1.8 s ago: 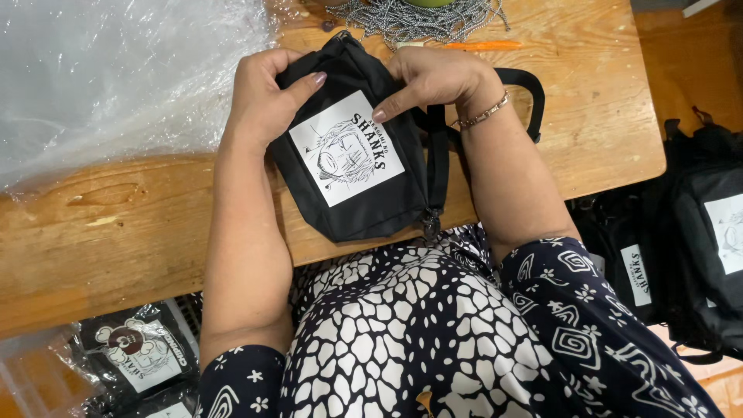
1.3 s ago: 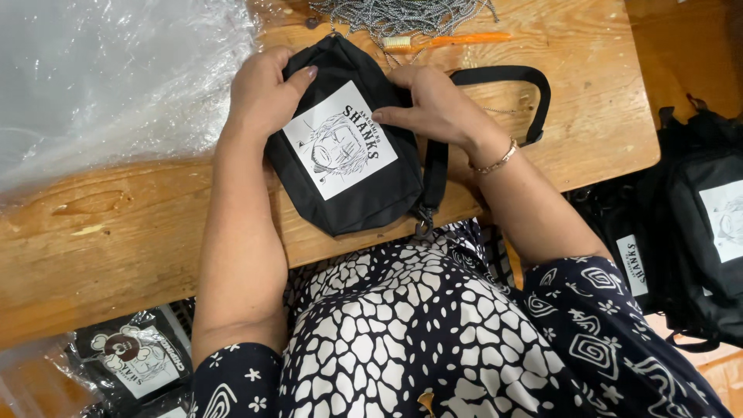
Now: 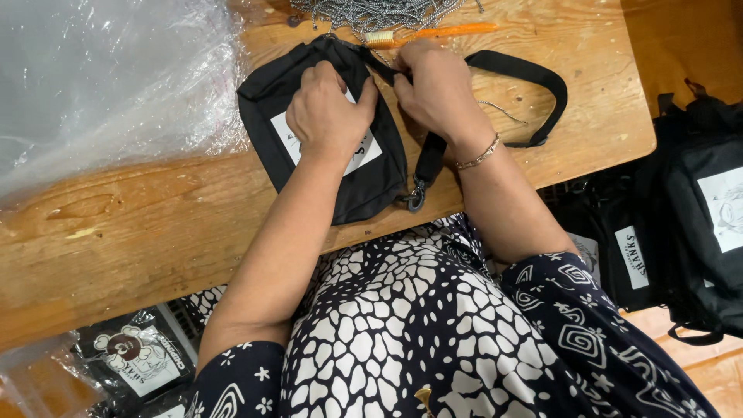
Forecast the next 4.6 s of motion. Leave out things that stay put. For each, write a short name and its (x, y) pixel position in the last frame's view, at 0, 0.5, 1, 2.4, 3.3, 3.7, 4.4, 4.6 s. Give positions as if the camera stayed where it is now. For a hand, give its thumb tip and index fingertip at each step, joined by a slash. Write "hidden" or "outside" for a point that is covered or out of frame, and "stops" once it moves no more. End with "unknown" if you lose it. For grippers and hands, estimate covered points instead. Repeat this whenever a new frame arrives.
left hand: (368, 81)/(341, 90) (371, 95)/(344, 99) (350, 98)/(346, 110) (344, 100)/(341, 106) (352, 103)/(343, 109) (349, 96)/(342, 98) stops
right hand: (400, 79)/(403, 70) (384, 69)/(391, 69) (380, 62)/(382, 67) (364, 107)/(353, 98) (354, 75)/(353, 69) (356, 96)/(322, 59) (420, 62)/(421, 57) (408, 37)/(404, 31)

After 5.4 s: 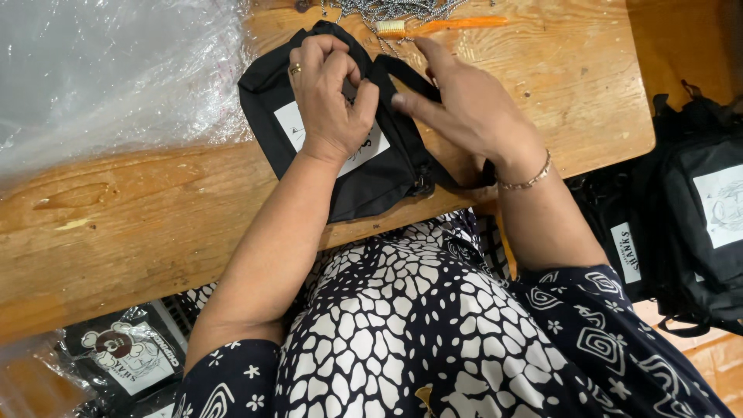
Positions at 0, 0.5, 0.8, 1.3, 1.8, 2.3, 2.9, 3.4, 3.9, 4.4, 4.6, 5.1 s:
left hand: (362, 83)/(353, 90) (362, 86)/(353, 93) (359, 82)/(351, 91) (363, 84)/(356, 92) (359, 73)/(349, 58) (351, 65)/(308, 17) (363, 74)/(328, 17) (362, 72)/(325, 18) (361, 71)/(324, 19) (362, 70)/(324, 21) (384, 79)/(338, 62) (365, 89)/(355, 92)
right hand: (393, 98)/(417, 38) (398, 113)/(381, 76) (386, 79)/(371, 39) (392, 110)/(395, 104) (368, 91)/(385, 93) (359, 82)/(347, 86) (423, 157)/(426, 107) (439, 180)/(434, 131) (444, 65)/(429, 43) (387, 50)/(388, 12) (369, 46)/(368, 30) (397, 41)/(397, 41)

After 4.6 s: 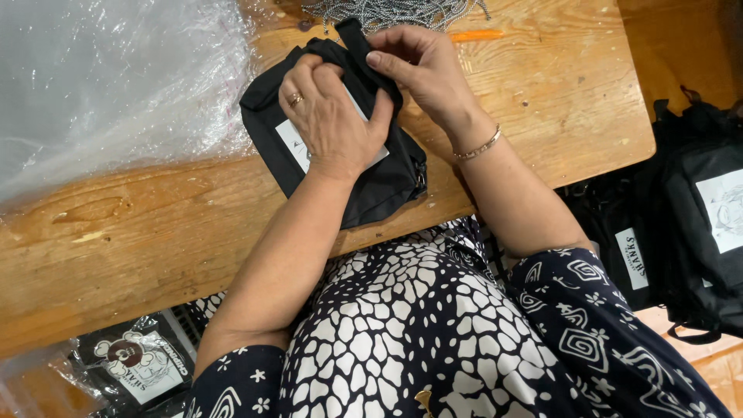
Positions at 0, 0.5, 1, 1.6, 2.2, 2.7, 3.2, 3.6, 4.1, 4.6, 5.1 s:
left hand: (384, 91)/(339, 77) (366, 102)/(356, 105) (369, 100)/(367, 104) (375, 85)/(359, 65) (381, 87)/(335, 30) (360, 84)/(319, 37) (382, 81)/(332, 39) (390, 95)/(336, 50) (401, 98)/(344, 54) (388, 98)/(340, 54) (357, 99)/(336, 45)
right hand: (369, 60)/(368, 45) (396, 55)/(396, 55) (361, 102)/(381, 108) (361, 94)/(380, 95) (384, 35)/(320, 69) (360, 120)/(399, 108) (365, 119)/(359, 112) (372, 109)/(378, 103) (382, 102)/(395, 108) (418, 111)/(399, 119) (389, 142)/(385, 116)

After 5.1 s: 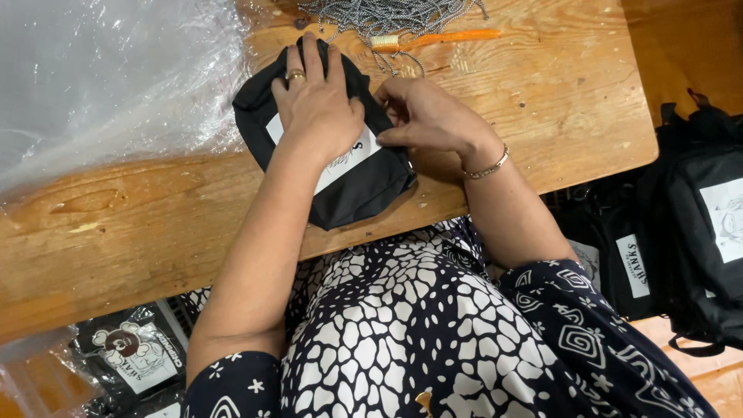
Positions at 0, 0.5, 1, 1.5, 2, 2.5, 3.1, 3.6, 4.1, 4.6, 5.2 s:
black pouch with Shanks patch: (325, 136) (361, 156) (350, 159) (354, 142) (346, 146) (335, 155) (347, 140) (343, 132) (336, 144) (341, 158) (342, 169)
left hand: (351, 99)/(331, 45) (336, 110)/(333, 83) (331, 126)/(318, 102) (333, 106)/(320, 86) (318, 75)/(316, 90) (287, 96)/(290, 99) (307, 83)/(307, 99) (300, 71)/(292, 80) (323, 90)/(304, 79) (331, 107)/(321, 112) (331, 121)/(310, 116)
right hand: (382, 142)/(378, 116) (402, 114)/(383, 101) (378, 114)/(372, 107) (340, 107)/(331, 61) (334, 96)/(328, 82) (374, 114)/(376, 98) (360, 64)/(363, 65) (294, 175)/(301, 100) (322, 182)/(324, 116) (357, 114)/(361, 89) (357, 132)/(343, 104)

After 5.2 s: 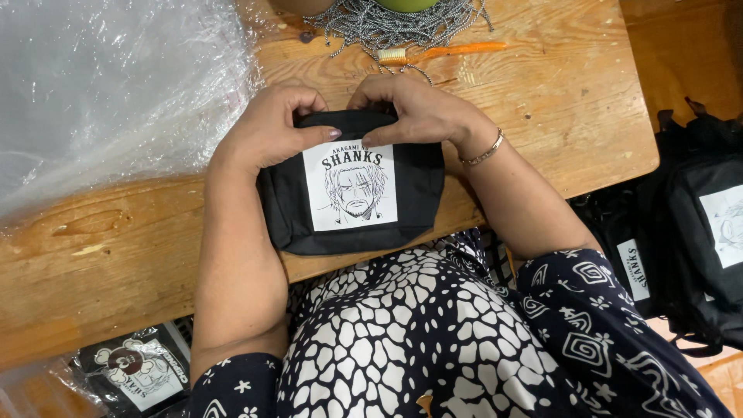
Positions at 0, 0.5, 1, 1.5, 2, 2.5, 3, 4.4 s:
black pouch with Shanks patch: (351, 182) (356, 165) (350, 161) (352, 155) (349, 153) (344, 143) stops
orange toothbrush: (442, 51) (442, 51) (442, 51) (443, 50) (415, 100) (458, 99) (410, 110) (453, 105)
left hand: (339, 134)/(317, 130) (329, 106)/(320, 108) (323, 103)/(312, 98) (309, 95)/(299, 88) (411, 157)/(340, 65) (406, 143)/(345, 52) (406, 144)/(330, 55) (401, 152)/(348, 53)
right hand: (365, 145)/(351, 117) (361, 116)/(369, 94) (345, 130)/(354, 75) (451, 50)/(456, 44) (432, 96)/(424, 97) (463, 99)/(467, 108) (417, 108)/(413, 104) (455, 104)/(459, 102)

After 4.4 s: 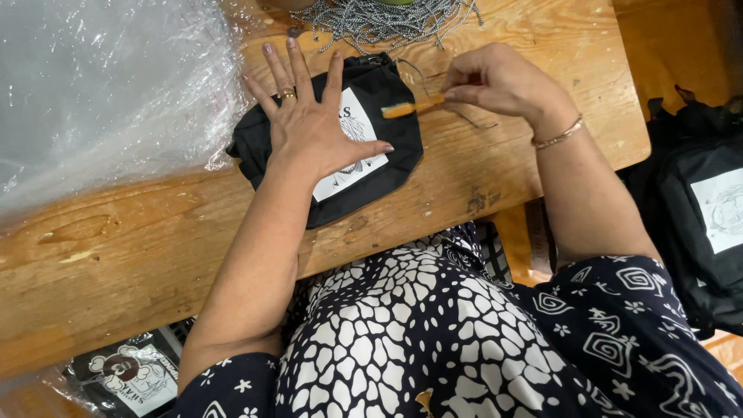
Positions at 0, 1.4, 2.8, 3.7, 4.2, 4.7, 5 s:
orange toothbrush: (443, 99) (446, 110) (438, 85) (378, 121) (397, 89) (390, 128) (423, 78)
left hand: (392, 148)/(335, 48) (380, 106)/(336, 48) (363, 91)/(329, 46) (283, 49)/(296, 31) (297, 62)/(299, 22) (322, 73)/(313, 25) (330, 76)/(321, 32)
right hand: (445, 97)/(449, 96) (451, 108)/(456, 112) (443, 84)/(448, 82) (378, 120)/(388, 115) (407, 92)/(424, 91) (388, 126)/(406, 124) (437, 79)/(447, 80)

